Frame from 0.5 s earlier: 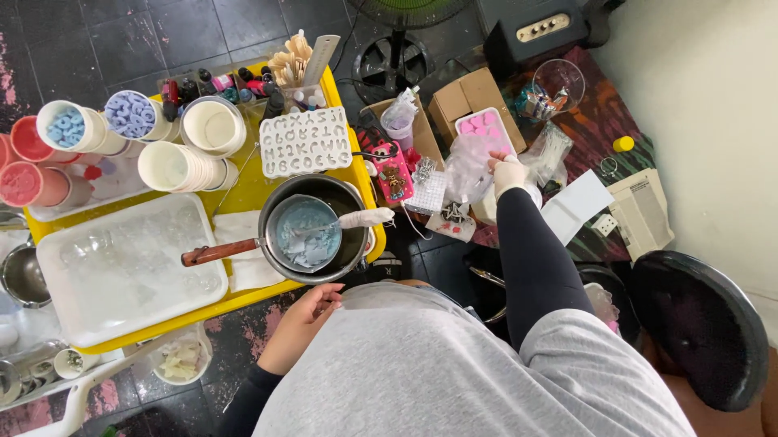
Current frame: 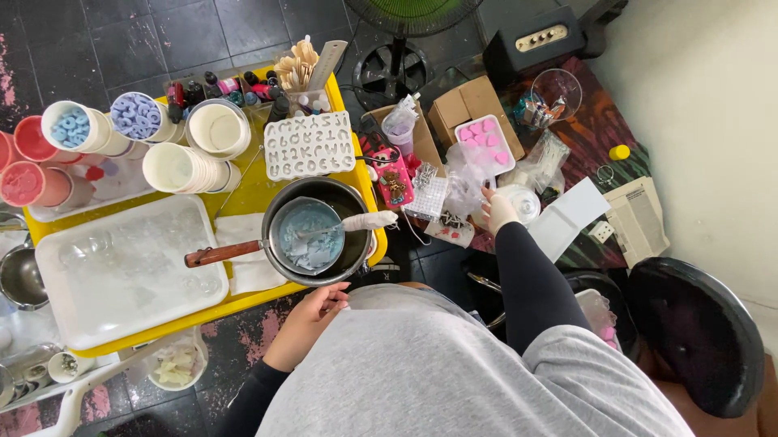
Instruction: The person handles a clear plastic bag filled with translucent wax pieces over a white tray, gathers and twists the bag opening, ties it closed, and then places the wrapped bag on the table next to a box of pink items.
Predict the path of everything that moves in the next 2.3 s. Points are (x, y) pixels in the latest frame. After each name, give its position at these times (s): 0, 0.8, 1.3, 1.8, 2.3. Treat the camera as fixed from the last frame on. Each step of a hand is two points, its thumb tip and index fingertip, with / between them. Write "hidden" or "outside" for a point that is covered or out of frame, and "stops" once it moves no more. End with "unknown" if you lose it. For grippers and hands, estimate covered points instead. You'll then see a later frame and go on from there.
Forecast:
clear plastic bag: (466, 180) (472, 166) (472, 152) (482, 158) (482, 158)
left hand: (344, 306)/(347, 284) (342, 307)/(344, 295) (339, 306)/(341, 303) (343, 304)/(346, 289) (334, 305)/(337, 303)
right hand: (482, 188)/(485, 188) (517, 152)/(518, 143) (542, 140)/(535, 131) (501, 177)/(501, 173) (432, 204)/(434, 199)

